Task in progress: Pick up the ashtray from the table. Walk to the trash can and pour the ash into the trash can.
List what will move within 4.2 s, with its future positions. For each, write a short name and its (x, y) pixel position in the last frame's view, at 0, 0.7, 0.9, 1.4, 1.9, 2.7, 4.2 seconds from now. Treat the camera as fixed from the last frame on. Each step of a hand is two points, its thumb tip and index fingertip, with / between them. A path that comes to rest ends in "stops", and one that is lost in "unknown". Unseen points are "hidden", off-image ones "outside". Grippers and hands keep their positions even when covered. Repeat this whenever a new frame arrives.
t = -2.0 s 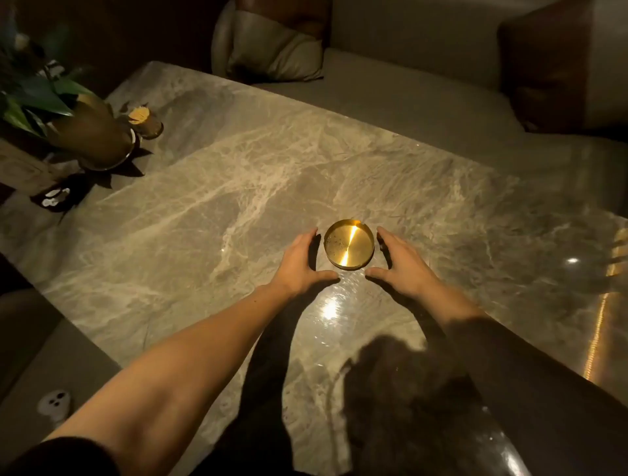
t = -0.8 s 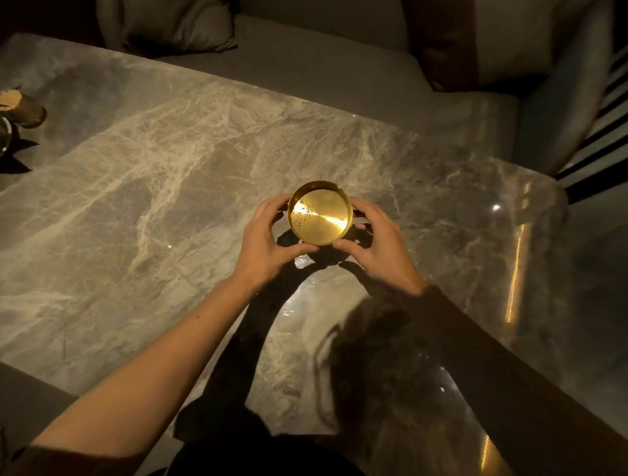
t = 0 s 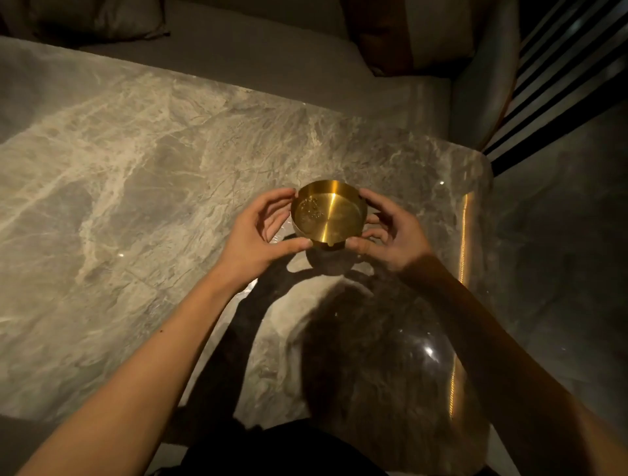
round gold metal ashtray: (329, 211) (380, 254) (457, 278) (564, 308) (555, 332) (522, 338) (431, 310)
left hand: (308, 251)/(295, 200) (374, 294)/(357, 238) (455, 319)/(427, 258) (555, 346)/(530, 282) (555, 359)/(527, 311) (530, 355)/(499, 327) (430, 306)/(419, 308)
right hand: (344, 246)/(357, 191) (403, 293)/(413, 241) (482, 317)/(483, 262) (576, 344)/(584, 297) (578, 362)/(569, 330) (535, 355)/(525, 335) (439, 311)/(434, 312)

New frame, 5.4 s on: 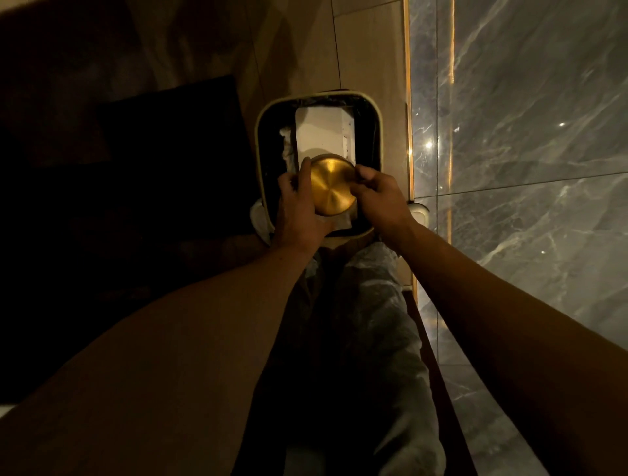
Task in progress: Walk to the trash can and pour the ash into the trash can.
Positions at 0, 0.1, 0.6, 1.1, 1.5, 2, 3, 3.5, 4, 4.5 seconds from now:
round gold metal ashtray: (332, 184) (332, 184) (340, 181) (330, 174) (324, 171) (320, 184) (325, 181) (319, 178) (328, 177) (355, 190)
left hand: (343, 217)/(305, 158) (343, 220)/(309, 157) (345, 216)/(324, 148) (345, 210)/(320, 148) (353, 211)/(321, 161) (342, 215)/(314, 167) (348, 216)/(318, 166) (347, 212)/(316, 157) (351, 216)/(318, 155) (366, 199)/(346, 194)
right hand: (356, 185)/(344, 173) (357, 187)/(346, 174) (357, 173)/(350, 170) (338, 169)/(343, 131) (329, 182)/(326, 141) (323, 170)/(322, 127) (330, 161)/(327, 119) (327, 179)/(320, 136) (342, 175)/(338, 142) (376, 168)/(362, 169)

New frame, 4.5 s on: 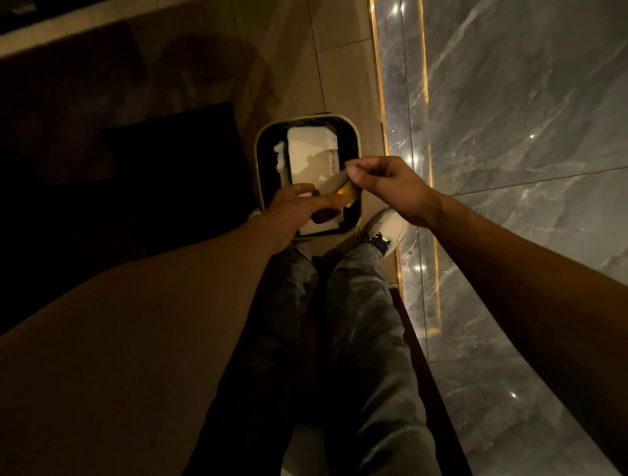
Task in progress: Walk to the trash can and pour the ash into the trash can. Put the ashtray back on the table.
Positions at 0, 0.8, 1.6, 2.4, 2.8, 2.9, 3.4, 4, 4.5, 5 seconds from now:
round gold metal ashtray: (339, 190) (353, 202) hidden hidden hidden hidden hidden outside outside outside
left hand: (347, 196)/(332, 194) (310, 220)/(244, 95) unknown
right hand: (354, 173)/(344, 174) (441, 127)/(411, 168) unknown

